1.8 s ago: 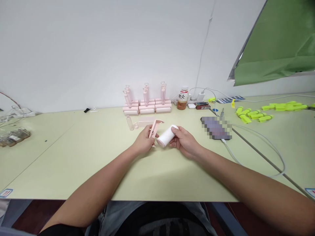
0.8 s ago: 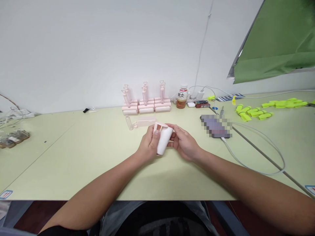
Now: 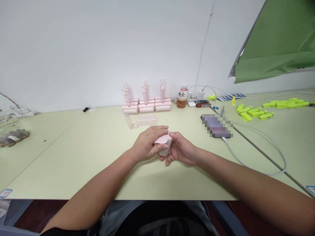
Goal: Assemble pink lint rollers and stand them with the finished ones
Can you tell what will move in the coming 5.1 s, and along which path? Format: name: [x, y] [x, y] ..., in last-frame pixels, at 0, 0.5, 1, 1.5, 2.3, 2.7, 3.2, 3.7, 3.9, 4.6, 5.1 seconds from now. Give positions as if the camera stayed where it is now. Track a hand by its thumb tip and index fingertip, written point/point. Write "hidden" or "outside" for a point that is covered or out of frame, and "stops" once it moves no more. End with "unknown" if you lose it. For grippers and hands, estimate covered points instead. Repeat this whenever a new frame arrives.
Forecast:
pink roller frame: [161, 141] [162, 142] [161, 141] [158, 142] [156, 146] [155, 141] [163, 132] [172, 126] [170, 128] [166, 134] [168, 138]
white lint roll: [165, 147] [165, 150] [165, 151] [164, 147] [162, 146] [163, 140] [170, 131] [179, 126] [177, 127] [173, 131] [177, 135]
clear roller handle: [129, 121] [129, 121] [129, 121] [129, 121] [129, 121] [129, 121] [128, 120] [157, 131] [158, 133] [156, 135] [160, 138]
left hand: [168, 148]/[171, 132] [168, 145]/[169, 137] [166, 142]/[168, 136] [166, 139]/[166, 132] [156, 126]/[160, 132] [147, 122]/[147, 119] [131, 119]/[128, 119] [159, 136]/[157, 131] [159, 136]/[160, 132] [160, 138]/[159, 133] [164, 141]/[161, 134]
right hand: [167, 132]/[158, 146] [166, 133]/[157, 148] [165, 133]/[156, 148] [165, 131]/[156, 145] [162, 136]/[160, 150] [160, 149]/[161, 142] [165, 135]/[165, 134] [173, 127]/[170, 127] [171, 130]/[169, 129] [166, 136]/[167, 131] [183, 124]/[159, 138]

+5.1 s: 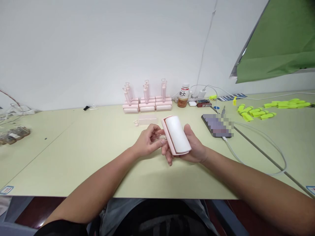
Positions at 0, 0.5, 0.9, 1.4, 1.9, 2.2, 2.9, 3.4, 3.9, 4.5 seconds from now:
pink roller frame: [168, 137] [167, 139] [171, 152] [191, 162] [197, 165] [199, 166] [197, 162] [174, 142] [166, 124] [164, 127]
white lint roll: [178, 134] [172, 147] [177, 155] hidden hidden hidden hidden [168, 143] [160, 124] [158, 127]
clear roller handle: [160, 137] [170, 122] [168, 131] [171, 140] [171, 143] [171, 145] [178, 135] [182, 129] [182, 123] [177, 125]
pink heart-loop cap: [136, 123] [137, 122] [147, 124] [161, 135] [162, 139] [164, 142] [170, 126] [192, 116] [202, 120] [195, 123]
translucent pink roller cover: [148, 120] [148, 120] [148, 120] [148, 120] [148, 120] [148, 120] [150, 120] [147, 123] [153, 126] [158, 127]
left hand: [165, 140]/[161, 134] [137, 124]/[137, 120] [145, 121]/[144, 126] [163, 132]/[159, 136] [164, 138]/[160, 147] [165, 141]/[159, 148] [147, 127]/[145, 117] [146, 122]/[146, 120] [152, 123]/[154, 122] [158, 126]/[160, 124]
right hand: [184, 123]/[160, 137] [170, 130]/[166, 130] [173, 143]/[164, 126] [166, 144]/[170, 144] [166, 147]/[173, 147] [168, 149]/[174, 150] [168, 136]/[178, 142] [180, 123]/[177, 128] [183, 120]/[180, 120] [177, 124]/[173, 122]

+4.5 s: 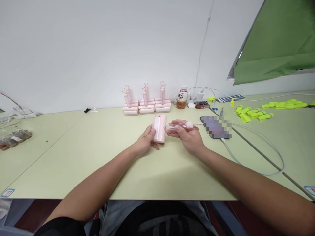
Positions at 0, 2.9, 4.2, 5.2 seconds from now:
pink roller frame: [163, 129] [120, 102] [121, 106] [121, 106]
clear roller handle: [176, 127] [118, 95] stops
pink heart-loop cap: [192, 125] [116, 89] stops
translucent pink roller cover: [156, 129] [120, 105] [120, 110] [120, 110]
pink heart-loop cap: [163, 86] [163, 86] [163, 86] [143, 108]
translucent pink roller cover: [163, 109] [163, 109] [163, 109] [169, 108]
left hand: [158, 127]/[159, 126] [121, 109]/[115, 100] unknown
right hand: [175, 126]/[172, 123] [168, 138]/[166, 139] [166, 135]/[166, 137] [172, 125]/[172, 123]

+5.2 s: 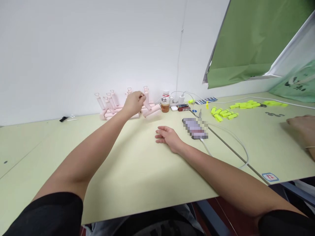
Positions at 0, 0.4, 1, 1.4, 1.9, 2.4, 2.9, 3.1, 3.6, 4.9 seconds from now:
pink roller frame: [152, 110] [144, 132] [125, 128] [130, 131] [144, 135] [141, 151] [142, 152] [139, 151] [141, 154] [141, 154]
white lint roll: hidden [151, 133] [131, 128] [135, 130] [151, 135] [146, 145] [145, 142] [142, 142] [154, 130] [145, 133]
clear roller handle: [147, 104] [129, 130] [110, 129] [115, 130] [131, 136] [126, 154] [133, 166] [130, 167] [133, 167] [133, 167]
pink heart-loop cap: [124, 116] [112, 130] [95, 130] [99, 130] [118, 135] [112, 159] [123, 185] [120, 185] [123, 185] [123, 185]
translucent pink roller cover: [153, 113] [153, 133] [153, 126] [149, 120] [139, 123] stops
round pink end cap: hidden hidden hidden hidden hidden hidden hidden hidden [151, 123] [135, 132]
left hand: [144, 98]/[145, 101] [136, 129]/[136, 127] [122, 125]/[122, 128] [127, 128]/[126, 130] [143, 137]/[144, 143] [143, 136]/[143, 130] [140, 143]/[135, 137] [138, 142]/[133, 137] [138, 143]/[136, 139] [139, 130]/[134, 130]
right hand: [157, 130]/[158, 128] [149, 136]/[148, 129] [158, 129]/[155, 123] [152, 123]/[151, 117] [145, 135]/[147, 131] [142, 147]/[139, 139] [141, 147]/[138, 140] [139, 146]/[137, 140] [152, 128]/[151, 130] [154, 132]/[149, 128]

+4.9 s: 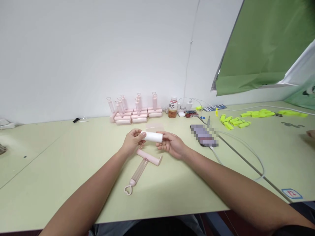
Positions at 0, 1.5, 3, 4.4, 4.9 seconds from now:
pink roller frame: [149, 157] [149, 157] [152, 159] [141, 154] [149, 129]
white lint roll: [153, 137] [169, 118] [169, 122] stops
clear roller handle: [140, 170] [140, 170] [140, 171] [172, 164] [153, 149]
round pink end cap: [143, 135] [149, 133] [153, 138] stops
left hand: [147, 133]/[143, 134] [150, 130]/[151, 135] [148, 146]/[151, 145] [147, 157]/[147, 152] [146, 131]/[145, 131]
right hand: [162, 137]/[157, 132] [172, 119]/[177, 110] [172, 124]/[172, 116] [174, 178]/[165, 176] [155, 153]/[151, 141]

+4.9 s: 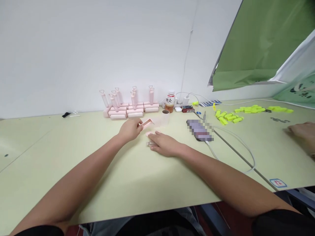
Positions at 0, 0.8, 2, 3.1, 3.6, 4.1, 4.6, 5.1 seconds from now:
pink roller frame: [146, 124] [157, 133] [161, 131] [161, 131] [161, 131] [161, 131] [160, 131] [153, 129]
clear roller handle: [150, 144] [150, 148] [146, 137] [165, 122] [162, 120] stops
pink heart-loop cap: hidden hidden [156, 142] [173, 126] [168, 124] stops
left hand: [142, 126]/[141, 126] [151, 133]/[150, 135] [142, 132]/[138, 136] [168, 118]/[165, 117] [164, 120]/[160, 115] [165, 122]/[161, 116] [162, 135]/[157, 135] [159, 133]/[156, 136]
right hand: [152, 148]/[147, 136] [150, 153]/[148, 145] [150, 147]/[155, 148] [174, 127]/[173, 129] [168, 126]/[167, 129] [168, 127]/[168, 128] [169, 129]/[170, 132] [169, 131]/[170, 132]

